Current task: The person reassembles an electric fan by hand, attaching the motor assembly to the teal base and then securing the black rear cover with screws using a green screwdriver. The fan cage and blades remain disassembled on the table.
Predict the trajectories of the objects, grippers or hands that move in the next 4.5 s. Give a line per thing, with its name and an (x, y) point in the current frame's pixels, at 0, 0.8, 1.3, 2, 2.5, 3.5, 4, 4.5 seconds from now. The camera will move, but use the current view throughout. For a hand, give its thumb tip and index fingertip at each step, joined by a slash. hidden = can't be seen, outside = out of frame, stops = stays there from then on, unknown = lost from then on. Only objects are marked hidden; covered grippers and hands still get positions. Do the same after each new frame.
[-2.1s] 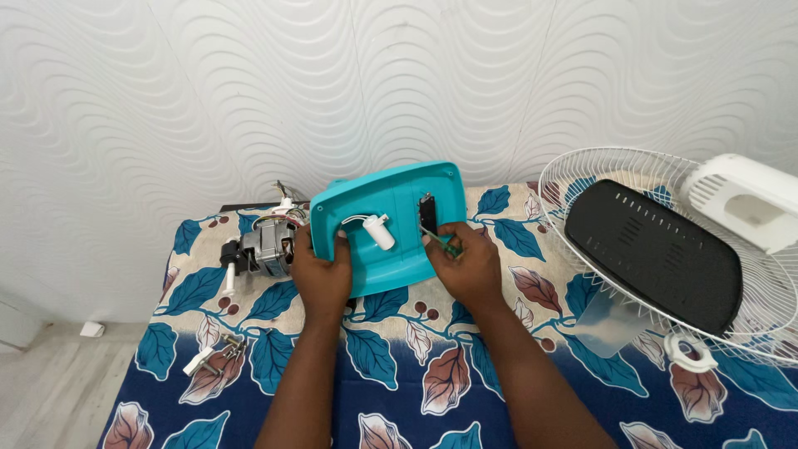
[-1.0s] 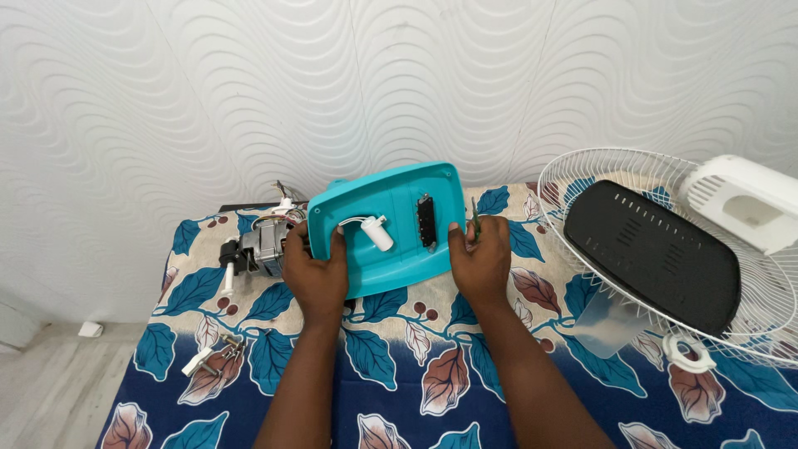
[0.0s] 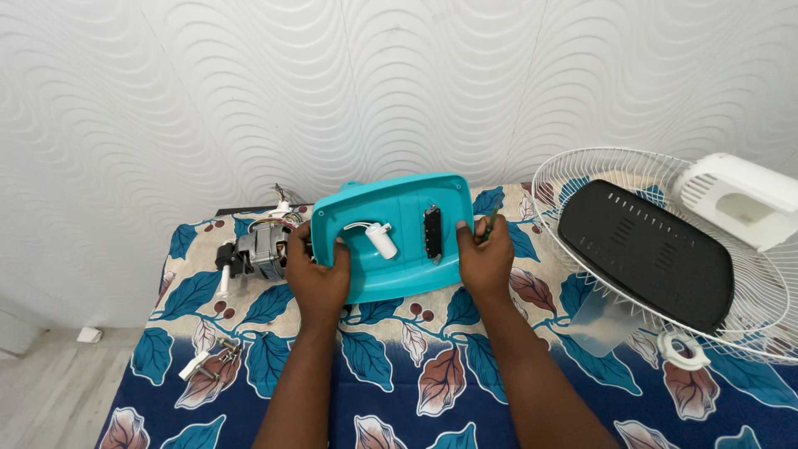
teal plastic fan base: (393, 237) (398, 243) (399, 244) (397, 248) (406, 242) (411, 239) (413, 238) (422, 233)
green screwdriver: (491, 222) (507, 220) (504, 225) (504, 266) hidden hidden hidden hidden
left hand: (339, 240)/(319, 222) (322, 234)/(327, 228) (325, 235)/(329, 225) (335, 234)/(319, 219) (338, 242)/(346, 227) (313, 237)/(341, 227) (314, 235)/(344, 230) (373, 253)/(364, 237)
right hand: (460, 224)/(478, 234) (482, 220)/(489, 231) (499, 222)/(484, 247) (498, 268)/(505, 254) (491, 270)/(500, 250) (471, 295)/(479, 297) (471, 327)/(468, 309) (455, 329)/(451, 312)

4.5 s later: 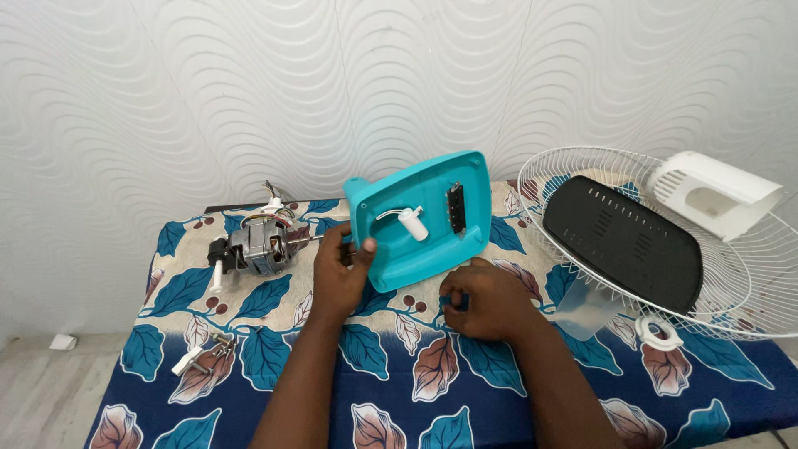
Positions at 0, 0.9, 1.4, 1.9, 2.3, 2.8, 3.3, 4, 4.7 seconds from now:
teal plastic fan base: (420, 221) (439, 227) stops
metal fan motor with wires: (262, 243) (262, 243) (262, 243) (262, 243) (255, 243) (254, 246) (254, 245) (301, 240) (291, 241)
left hand: (372, 243)/(361, 229) (370, 239)/(366, 227) (344, 264)/(350, 270) (303, 248)/(312, 250) (219, 252)/(193, 246) (211, 263)/(196, 260) (258, 252)/(223, 250) (318, 265)/(286, 228) (310, 260)/(268, 230)
right hand: (451, 314)/(447, 298) (448, 314)/(436, 292) (390, 304)/(385, 297) (321, 268)/(324, 249) (326, 283)/(315, 265) (324, 279)/(320, 266) (322, 278)/(319, 262) (324, 273)/(325, 258) (315, 296)/(317, 266)

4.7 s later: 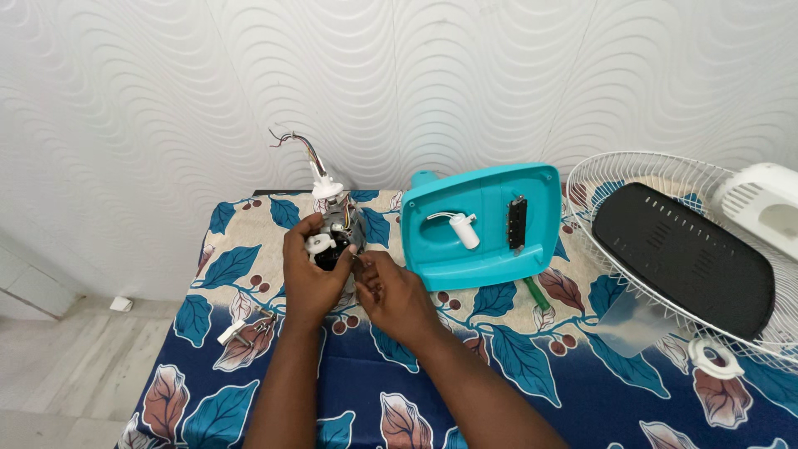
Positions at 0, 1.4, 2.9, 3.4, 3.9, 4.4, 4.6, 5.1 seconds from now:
curved metal link arm: (359, 263) (358, 269) (366, 242) (360, 240) stops
left hand: (354, 250)/(317, 218) (333, 248)/(337, 225) (327, 245)/(329, 226) (325, 246)/(326, 226) (326, 245)/(327, 227) (328, 242)/(329, 226) stops
right hand: (357, 285)/(361, 256) (364, 274)/(357, 251) (345, 239)/(344, 227) (341, 235)/(343, 228) (342, 244)/(346, 226) (351, 245)/(359, 225) (359, 244)/(358, 236) (357, 246)/(350, 234)

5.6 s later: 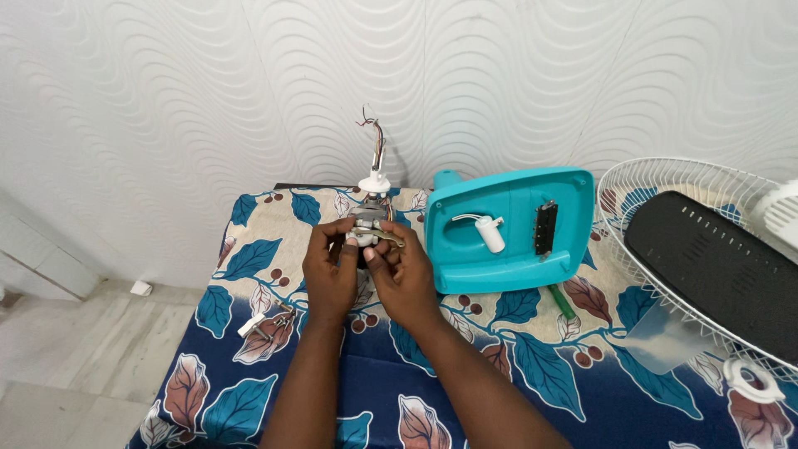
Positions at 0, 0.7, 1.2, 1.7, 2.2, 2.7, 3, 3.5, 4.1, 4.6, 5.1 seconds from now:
curved metal link arm: (387, 236) (374, 242) (379, 243) (379, 251) stops
small metal screw: hidden hidden hidden hidden hidden hidden hidden hidden (309, 247) (353, 234) (360, 237)
left hand: (351, 239)/(350, 226) (348, 239)/(346, 228) (370, 248)/(356, 225) (373, 255)/(357, 234) (298, 270)/(294, 256) (274, 329)/(270, 315) (282, 332)/(283, 315) (282, 328)/(283, 318) (310, 253)/(306, 243) (344, 235)/(351, 226) (338, 238)/(353, 226)
right hand: (365, 253)/(378, 224) (357, 264)/(364, 226) (372, 266)/(362, 232) (371, 268)/(363, 242) (365, 277)/(366, 240) stops

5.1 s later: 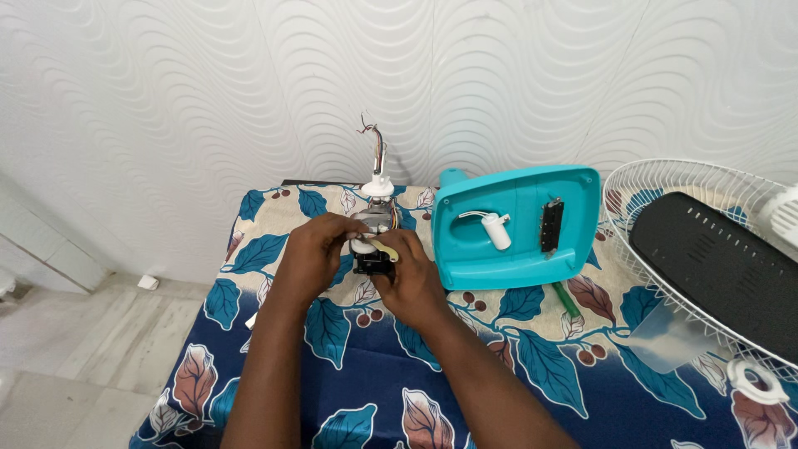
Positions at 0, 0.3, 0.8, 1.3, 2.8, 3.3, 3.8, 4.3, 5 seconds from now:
left hand: (346, 235)/(361, 224) (354, 229)/(360, 227) (361, 232)/(358, 229) (357, 231)/(357, 219) (364, 230)/(361, 233) (356, 219)/(366, 225) (360, 223)/(365, 226) (361, 226)/(357, 228) (364, 232)/(357, 234)

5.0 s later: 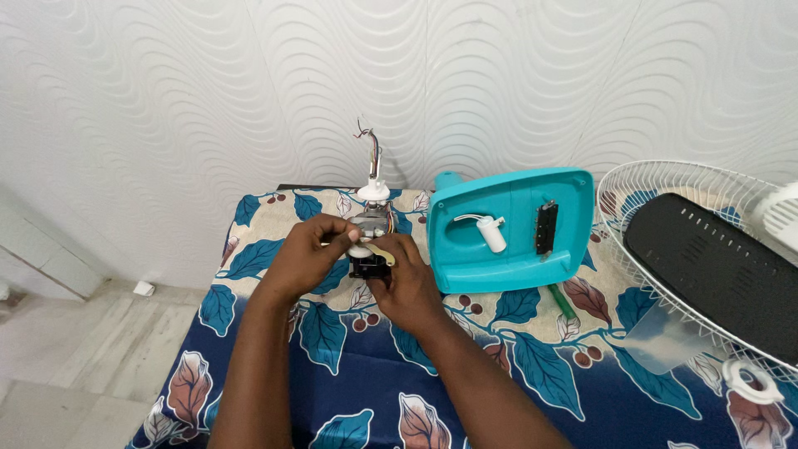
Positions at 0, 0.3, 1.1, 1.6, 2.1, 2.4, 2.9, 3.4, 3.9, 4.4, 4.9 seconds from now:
green screwdriver: (560, 301) (560, 301) (560, 301) (560, 301) (560, 301) (541, 307) (512, 318) (408, 210) (385, 209) (385, 203) (377, 199)
curved metal link arm: (380, 252) (380, 251) (377, 252) (377, 250) (383, 249) (383, 249) (384, 252) (387, 250) (368, 252) (322, 252) (318, 241)
left hand: (359, 236)/(353, 237) (358, 238)/(347, 239) (344, 230)/(355, 233) (353, 241)/(355, 234) (354, 240)/(357, 237) (355, 241)/(357, 236) (355, 243)/(358, 237) (349, 240)/(361, 237) (352, 239)/(353, 234) (352, 239)/(355, 236) (345, 240)/(355, 236)
right hand: (370, 278)/(372, 242) (370, 276)/(370, 242) (369, 279)/(370, 243) (367, 280)/(368, 236) (442, 279)/(452, 284) (550, 289)/(565, 290) (497, 319)/(504, 317) (394, 218)/(393, 203) (388, 206)/(380, 201) (379, 198)/(382, 196) (374, 188)/(371, 177)

